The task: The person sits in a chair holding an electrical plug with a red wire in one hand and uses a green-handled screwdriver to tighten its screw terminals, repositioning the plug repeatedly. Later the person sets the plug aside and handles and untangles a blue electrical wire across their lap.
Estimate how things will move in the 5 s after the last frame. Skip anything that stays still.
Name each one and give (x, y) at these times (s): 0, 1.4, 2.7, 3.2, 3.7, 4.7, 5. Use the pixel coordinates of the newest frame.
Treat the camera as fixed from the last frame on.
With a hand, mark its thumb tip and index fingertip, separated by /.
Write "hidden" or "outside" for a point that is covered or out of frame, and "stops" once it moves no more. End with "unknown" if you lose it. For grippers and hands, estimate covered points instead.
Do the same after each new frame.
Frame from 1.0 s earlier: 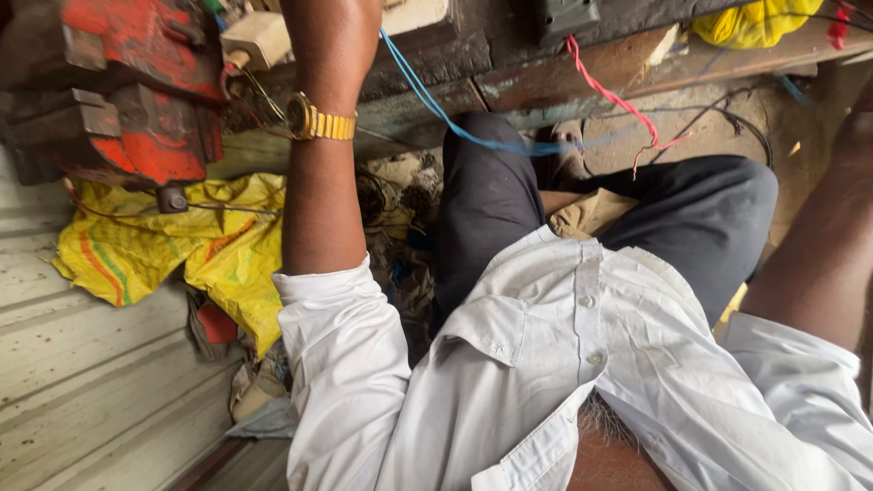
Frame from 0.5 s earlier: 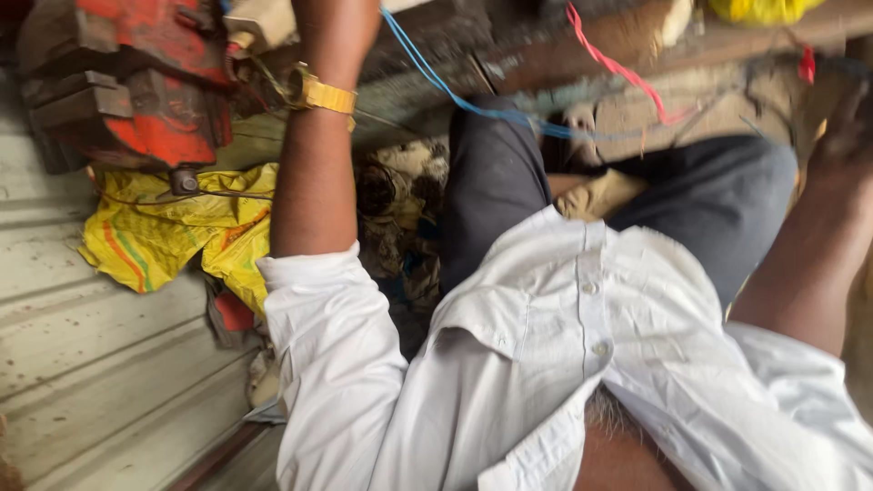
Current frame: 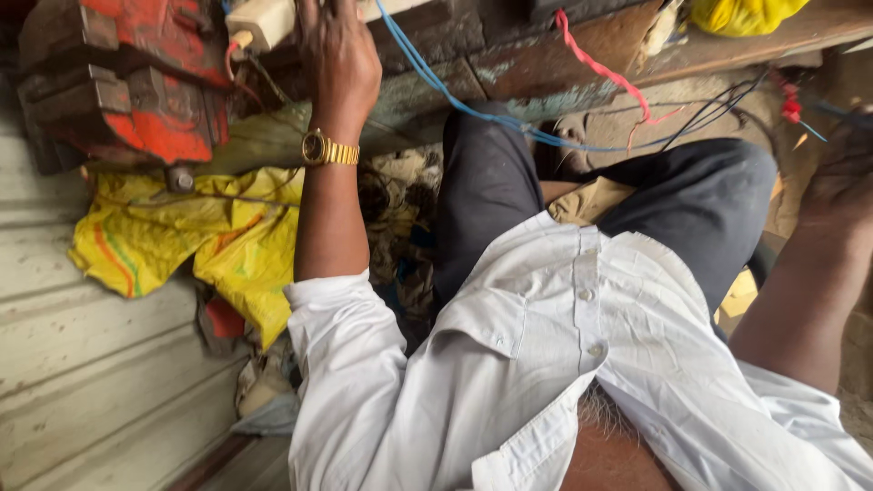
blue electrical wire with probe ends: (559, 142) (524, 132) (525, 153) (525, 145) (542, 153) (558, 163) (559, 166)
left hand: (355, 17)/outside (714, 126)/(736, 98) (484, 142)/(499, 114) (484, 159)/(482, 122) (528, 181)/(527, 143) (565, 224)/(580, 198) (575, 225)/(590, 200)
right hand: outside (603, 222)/(593, 203) (834, 198)/(812, 198) (741, 205)/(752, 196) (681, 209)/(691, 193) (761, 217)/(766, 209) (749, 211)/(747, 205)

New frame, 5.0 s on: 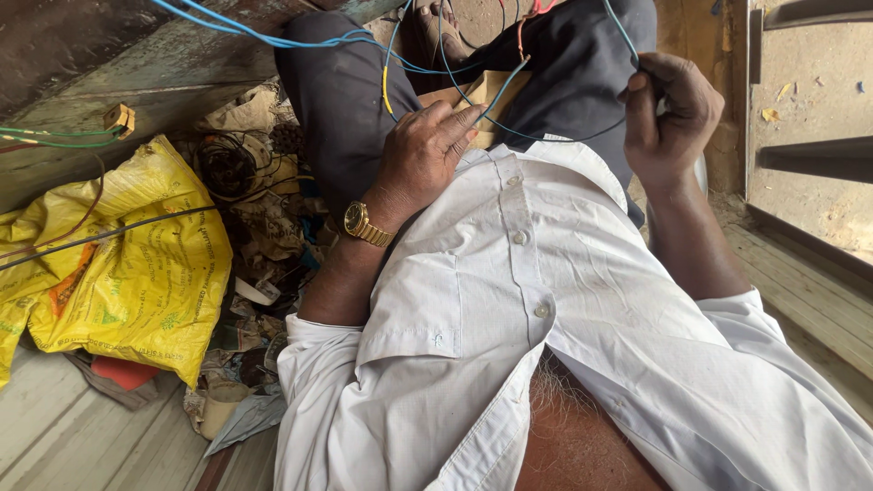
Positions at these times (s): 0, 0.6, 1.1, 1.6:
right hand: (644, 72)/(641, 65) (626, 62)/(620, 58) (627, 62)/(621, 56) (620, 60)/(614, 58)

